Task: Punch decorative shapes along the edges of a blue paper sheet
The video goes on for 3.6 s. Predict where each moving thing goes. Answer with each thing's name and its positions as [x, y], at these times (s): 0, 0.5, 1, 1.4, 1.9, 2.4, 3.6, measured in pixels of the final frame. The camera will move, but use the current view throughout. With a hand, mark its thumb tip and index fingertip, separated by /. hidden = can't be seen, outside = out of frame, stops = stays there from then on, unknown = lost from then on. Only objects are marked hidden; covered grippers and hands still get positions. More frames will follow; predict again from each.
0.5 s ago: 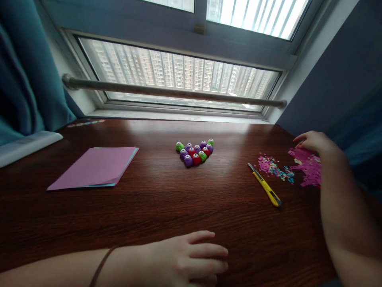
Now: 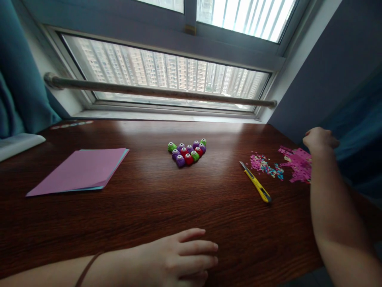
left hand: [199, 285]/[206, 281] [200, 282]/[211, 280] [171, 224]/[184, 216] [97, 182]/[89, 160] [100, 185]/[100, 170] [104, 187]/[102, 169] [91, 183]/[102, 176]

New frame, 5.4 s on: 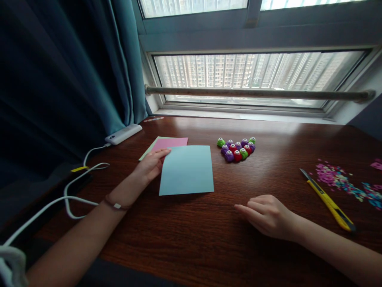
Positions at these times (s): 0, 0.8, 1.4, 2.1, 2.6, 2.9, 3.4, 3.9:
light blue paper sheet: [187, 169] [229, 200] [229, 200] [229, 201] [233, 200] [235, 200] [235, 200] [240, 203]
left hand: [172, 150]/[171, 151] [178, 159]/[172, 147] [183, 163]/[180, 151] [182, 163]/[181, 153] [200, 190]/[212, 177] [201, 194]/[216, 183] [200, 194]/[215, 189] [200, 195]/[215, 189]
right hand: [247, 213]/[237, 209] [241, 235]/[231, 215] [240, 233]/[232, 218] [241, 231]/[232, 219] [243, 227]/[234, 220] [245, 229]/[232, 215] [245, 226]/[233, 217] [247, 224]/[242, 222]

